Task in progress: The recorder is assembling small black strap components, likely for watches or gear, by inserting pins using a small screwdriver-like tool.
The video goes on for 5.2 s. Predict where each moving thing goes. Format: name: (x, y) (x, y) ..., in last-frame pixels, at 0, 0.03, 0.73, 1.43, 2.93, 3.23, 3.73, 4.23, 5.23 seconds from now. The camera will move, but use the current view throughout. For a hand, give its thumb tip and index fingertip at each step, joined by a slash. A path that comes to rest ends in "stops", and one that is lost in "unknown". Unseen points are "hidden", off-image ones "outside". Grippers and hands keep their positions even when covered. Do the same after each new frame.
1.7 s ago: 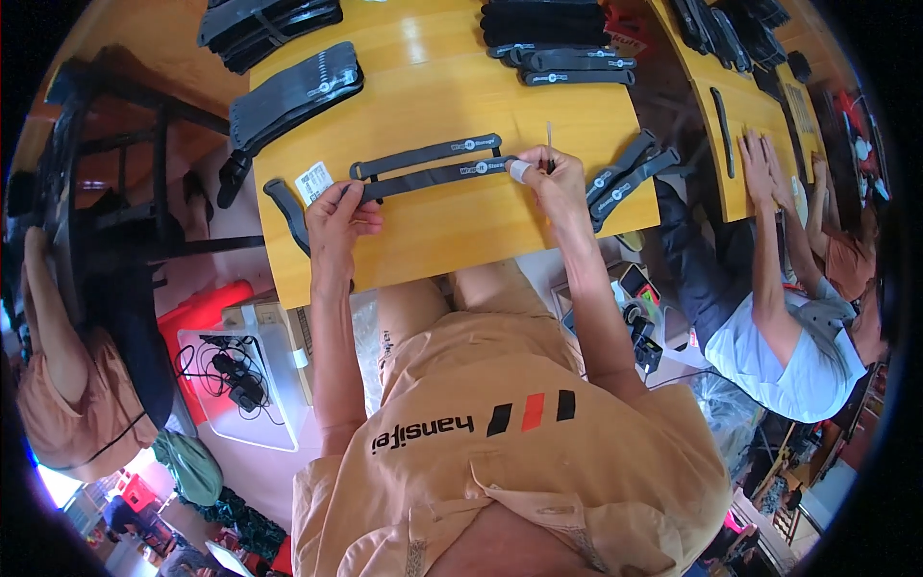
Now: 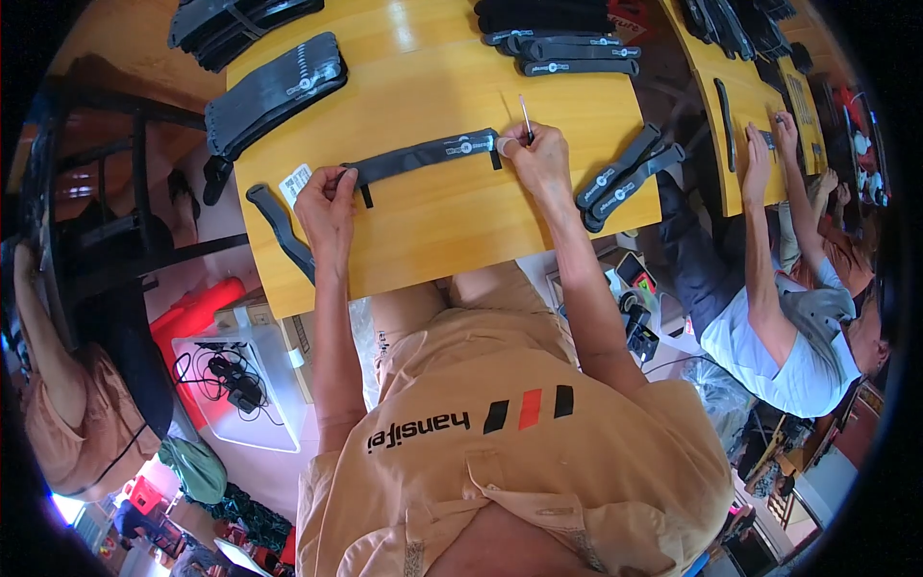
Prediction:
left hand: (352, 172)/(349, 174) (353, 172)/(349, 174) (353, 171)/(348, 174) (351, 171)/(347, 174) (352, 167)/(342, 177) (351, 166)/(336, 174) (347, 163)/(336, 171) (340, 164)/(337, 164) (450, 194)/(433, 143)
right hand: (503, 142)/(509, 145) (504, 142)/(508, 145) (505, 138)/(508, 144) (506, 137)/(509, 142) (504, 137)/(508, 142) (504, 137)/(508, 142) (504, 134)/(506, 138) (501, 130)/(502, 131) (511, 138)/(503, 125)

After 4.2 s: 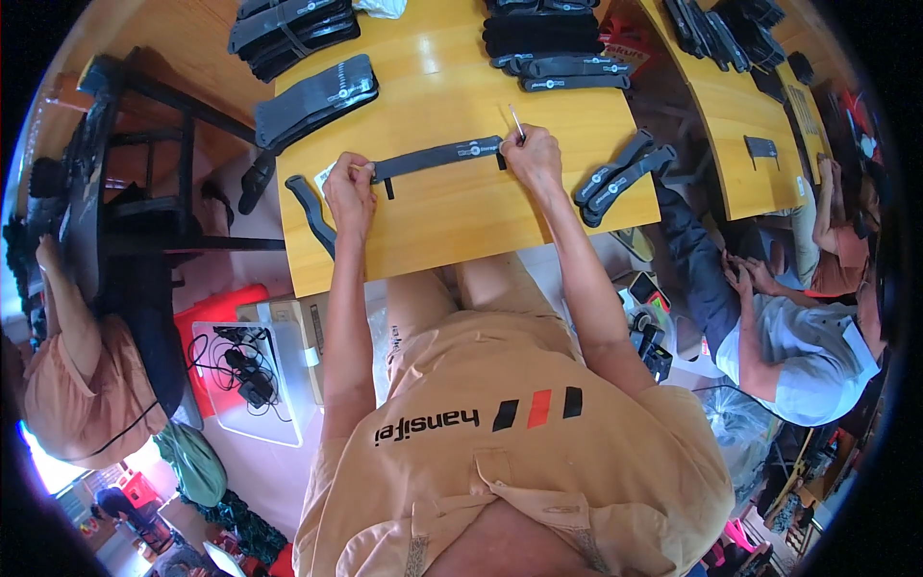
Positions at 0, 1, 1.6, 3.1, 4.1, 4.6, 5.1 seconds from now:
small orange-handled screwdriver tool: (521, 137) (525, 147) (511, 155) (461, 293) (467, 299) (497, 302) (497, 291)
wavy bundle of black straps: (313, 215) (313, 215) (313, 215) (361, 236) (350, 231) (360, 212) (360, 207)
left hand: (369, 166)/(367, 166) (463, 194)/(448, 147) (441, 201)/(428, 158) (395, 248)/(385, 237) (390, 241)/(405, 230) (410, 225)/(418, 212) (422, 218)/(425, 206)
right hand: (509, 142)/(511, 144) (517, 147)/(510, 136) (512, 157)/(502, 145) (431, 296)/(433, 260) (465, 296)/(441, 242) (480, 281)/(461, 225) (482, 274)/(461, 216)

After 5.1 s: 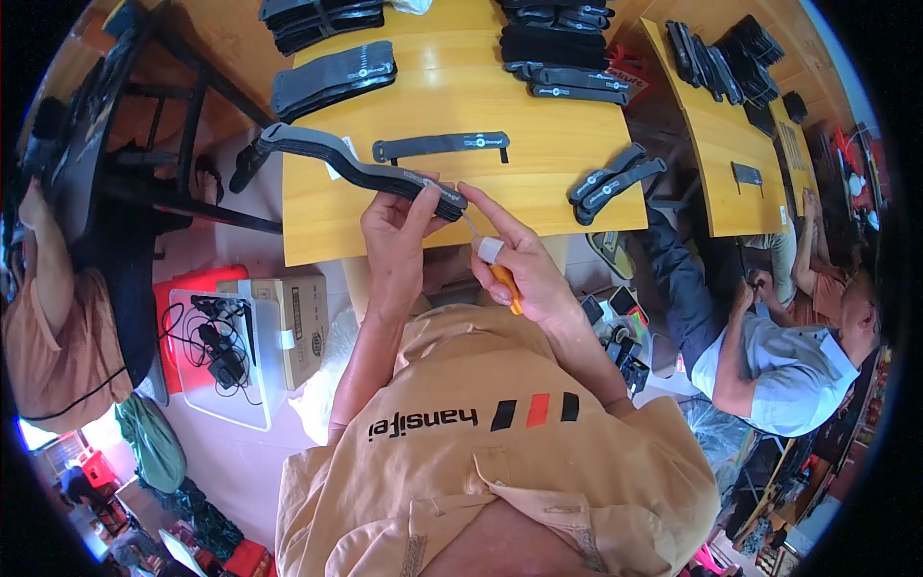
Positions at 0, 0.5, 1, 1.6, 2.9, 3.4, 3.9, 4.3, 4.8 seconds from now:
small orange-handled screwdriver tool: (496, 267) (500, 270) (496, 271) (503, 274) (471, 256) (485, 248) (483, 249) (511, 247) (515, 244)
wavy bundle of black straps: (369, 175) (371, 214) (368, 242) (383, 262) (410, 182) (441, 178) (438, 179) (471, 192) (482, 213)
left hand: (432, 187)/(434, 178) (460, 213)/(448, 192) (453, 224)/(445, 203) (455, 227)/(450, 207) (448, 222)/(443, 245) (459, 222)/(460, 242) (456, 223)/(463, 243) (466, 238)/(469, 265) (492, 250)/(482, 287)
right hand: (484, 247)/(467, 193) (491, 239)/(471, 196) (484, 244)/(466, 201) (489, 239)/(463, 204) (475, 256)/(448, 227) (488, 247)/(463, 216) (489, 245)/(462, 216) (486, 252)/(490, 248) (501, 258)/(500, 274)

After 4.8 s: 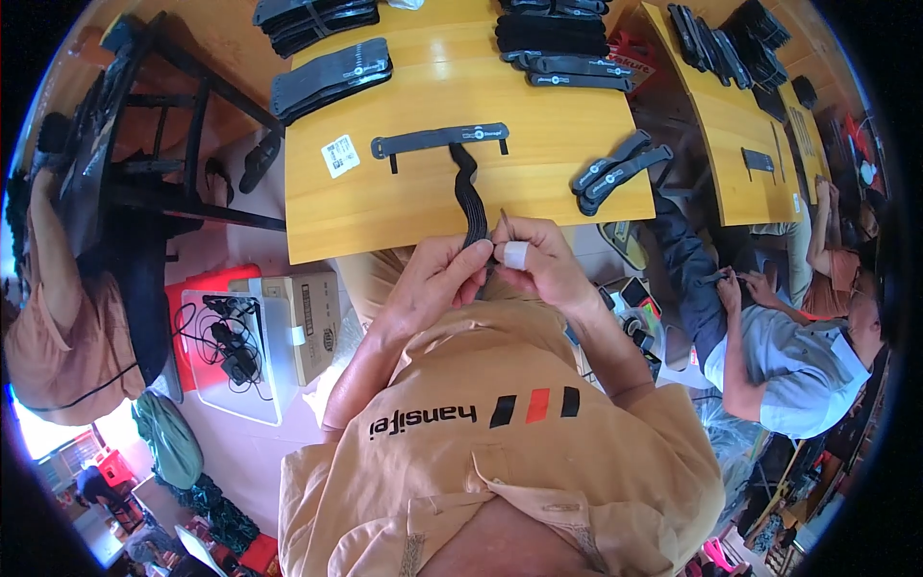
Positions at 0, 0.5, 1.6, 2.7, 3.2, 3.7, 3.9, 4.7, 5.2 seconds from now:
small orange-handled screwdriver tool: (511, 237) (520, 247) hidden hidden (544, 214) (540, 155) (535, 140) (528, 134) (528, 134)
wavy bundle of black straps: (472, 206) (478, 211) (319, 198) (315, 188) stops
black strap with white logo: hidden hidden (550, 94) (414, 225) (434, 216) (437, 162) (440, 150) stops
left hand: (486, 244)/(478, 281) (485, 256)/(482, 292) (323, 241)/(346, 267) (446, 206)/(474, 221) (421, 198)/(443, 200) (373, 168)/(379, 164) (379, 157)/(382, 153) (385, 152)/(379, 155) (385, 150)/(380, 153)
right hand: (496, 251)/(496, 268) (498, 266)/(509, 275) (616, 113)/(613, 108) (504, 241)/(487, 231) (513, 209)/(506, 210) (516, 152)/(511, 156) (513, 139)/(509, 144) (510, 134)/(512, 136) (511, 134)/(512, 136)

